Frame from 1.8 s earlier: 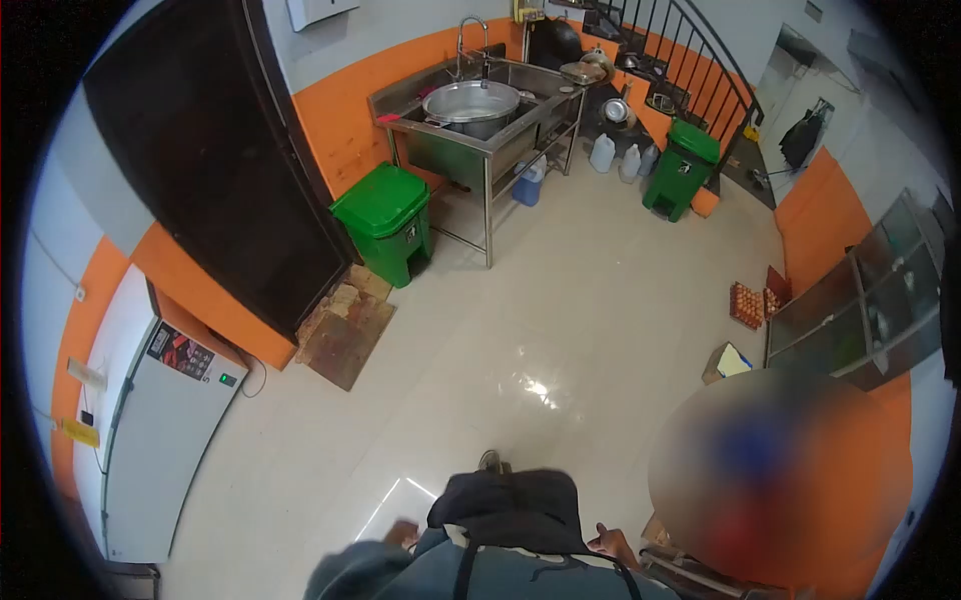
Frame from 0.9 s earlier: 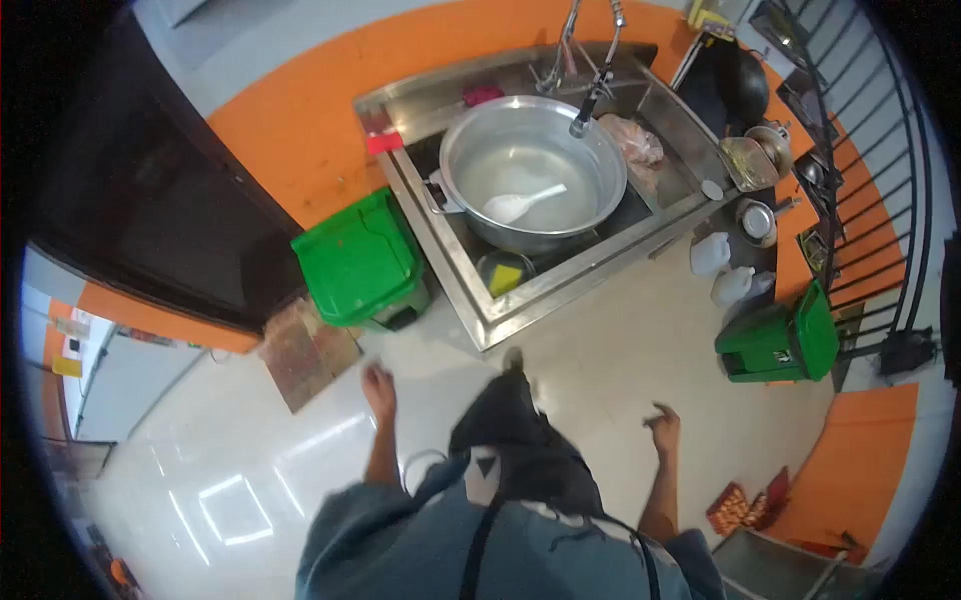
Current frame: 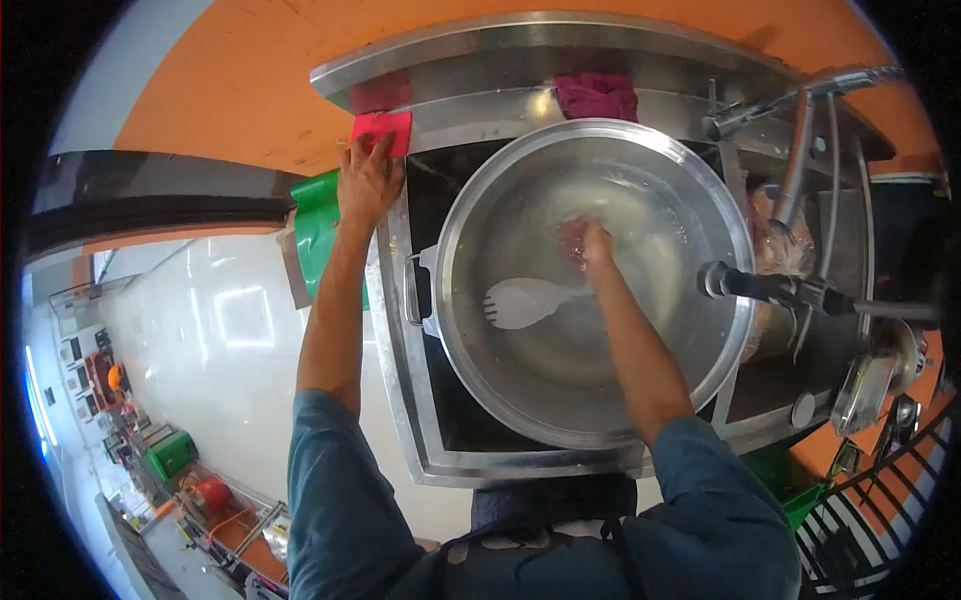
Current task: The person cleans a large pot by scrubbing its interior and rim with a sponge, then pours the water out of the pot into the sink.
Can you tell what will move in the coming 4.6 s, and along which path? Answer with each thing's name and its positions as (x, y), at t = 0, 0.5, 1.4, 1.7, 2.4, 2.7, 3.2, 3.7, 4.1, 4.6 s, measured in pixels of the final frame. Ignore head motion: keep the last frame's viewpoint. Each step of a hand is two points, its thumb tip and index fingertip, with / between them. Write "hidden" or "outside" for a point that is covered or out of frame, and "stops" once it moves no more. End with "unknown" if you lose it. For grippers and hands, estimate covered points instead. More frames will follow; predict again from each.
red scouring sponge: (383, 133) (382, 130) (499, 252) (568, 331) (485, 366) (473, 367) (461, 283) (467, 315) (466, 305) (478, 344)
left hand: (397, 160)/(389, 131) (383, 155)/(382, 128) (469, 265)/(470, 252) (528, 347)/(530, 324) (433, 321)/(430, 287) stops
right hand: (584, 218)/(570, 222) (468, 258)/(467, 241) (510, 262)/(502, 248) (561, 326)/(552, 320) (469, 364)/(471, 327) (471, 371)/(471, 340) (451, 270)/(465, 276) (448, 297)/(459, 299) (446, 289)/(456, 290) (450, 312)/(461, 317)

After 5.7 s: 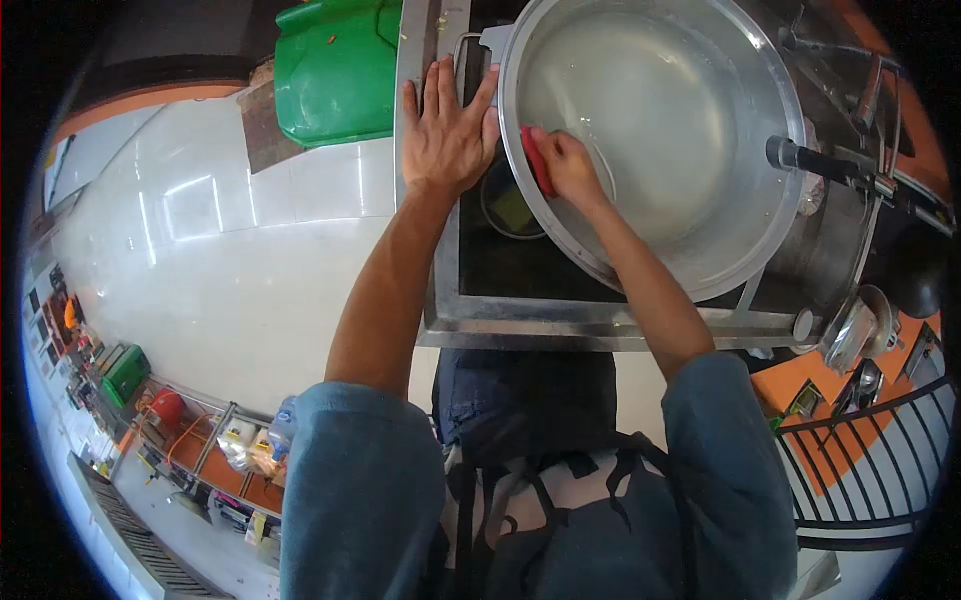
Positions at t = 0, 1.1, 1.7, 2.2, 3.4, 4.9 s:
red scouring sponge: (536, 160) (553, 223) (535, 47) (530, 35) (677, 10) (537, 204)
right hand: (534, 138)/(540, 150) (532, 178)/(537, 179) (533, 23)/(530, 31) (555, 3)/(550, 8) (702, 6)/(701, 13) (526, 166)/(531, 160)

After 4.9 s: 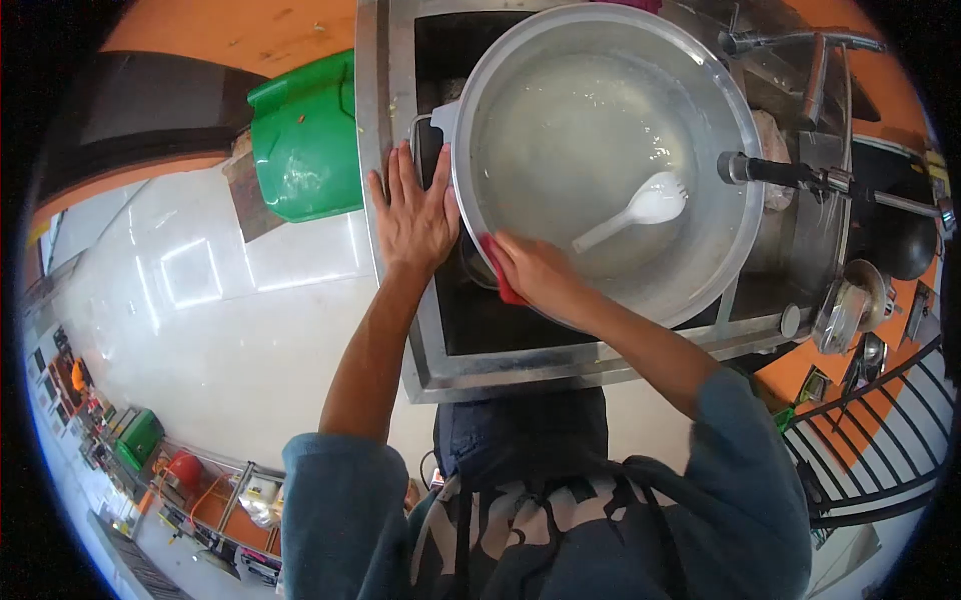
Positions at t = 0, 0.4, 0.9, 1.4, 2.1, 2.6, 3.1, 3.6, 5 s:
red scouring sponge: (502, 270) (466, 192) (474, 217) (515, 136) (480, 186) (486, 202) (488, 205) (476, 144) (655, 257)
right hand: (486, 237)/(491, 229) (467, 150)/(469, 155) (461, 180)/(473, 188) (499, 106)/(508, 103) (460, 158)/(467, 147) (463, 167)/(471, 158) (462, 158)/(473, 154) (473, 104)/(480, 105) (658, 252)/(652, 241)

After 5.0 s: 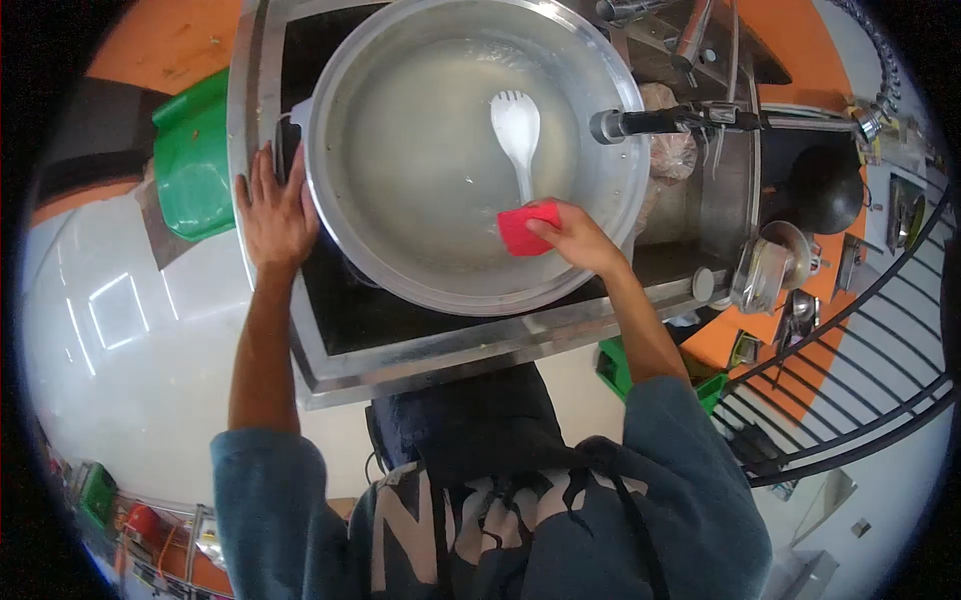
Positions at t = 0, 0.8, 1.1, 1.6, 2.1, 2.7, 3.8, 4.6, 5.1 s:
red scouring sponge: (527, 228) (624, 161) (592, 68) (581, 52) (573, 48) (624, 155) (496, 297) (402, 280) (334, 195)
right hand: (529, 222)/(523, 212) (624, 168)/(633, 143) (607, 91)/(601, 62) (592, 67)/(582, 41) (586, 59)/(572, 33) (637, 172)/(631, 146) (519, 297)/(497, 291) (415, 281)/(398, 278) (337, 219)/(333, 209)

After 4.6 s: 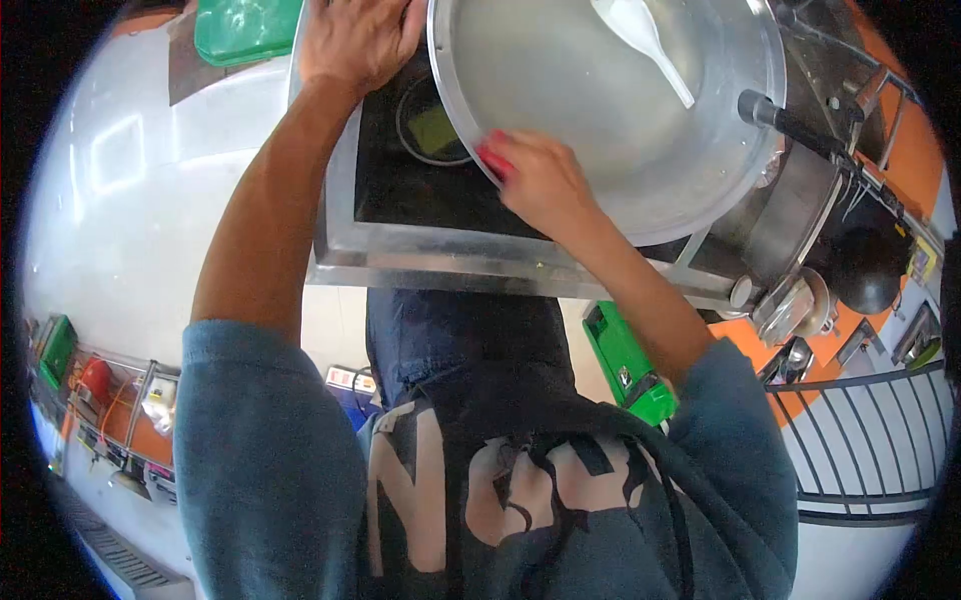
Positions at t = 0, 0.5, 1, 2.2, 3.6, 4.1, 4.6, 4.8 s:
red scouring sponge: (495, 156) (455, 23) outside (463, 32) outside outside outside outside
right hand: (513, 162)/(492, 152) (447, 51)/(443, 40) (450, 2)/outside (457, 68)/(462, 28) outside outside outside outside

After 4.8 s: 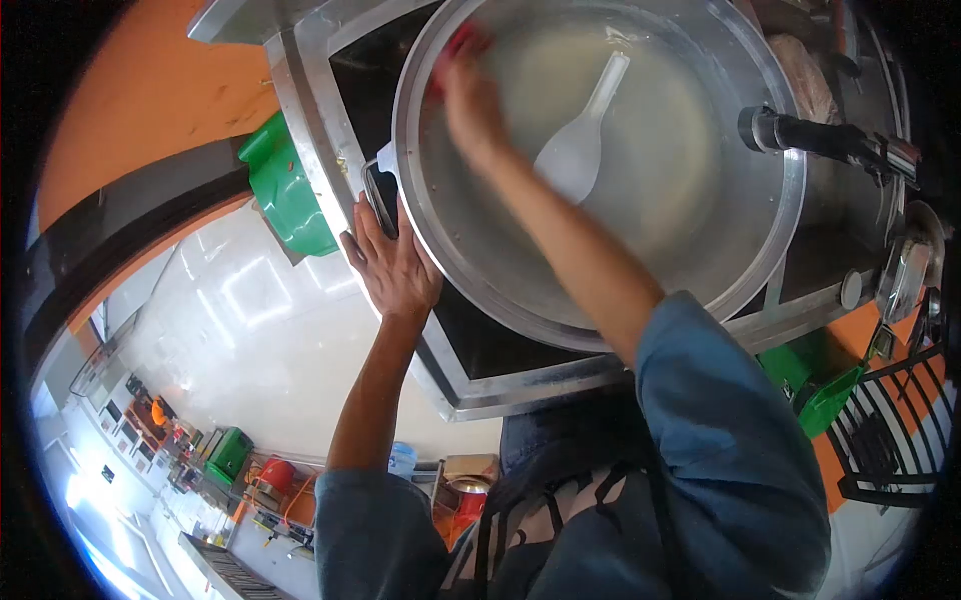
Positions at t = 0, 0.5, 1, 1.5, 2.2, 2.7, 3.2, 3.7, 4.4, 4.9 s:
red scouring sponge: (456, 55) (503, 12) (491, 24) (588, 10) (517, 121) (445, 114) (448, 114) (469, 60) (447, 81) (567, 305)
right hand: (435, 67)/(438, 55) (464, 31)/(467, 22) (515, 0)/(491, 8) outside (507, 120)/(504, 101) (440, 117)/(427, 111) (487, 43)/(452, 49) (498, 27)/(476, 24) (472, 33)/(445, 45) (553, 296)/(565, 302)

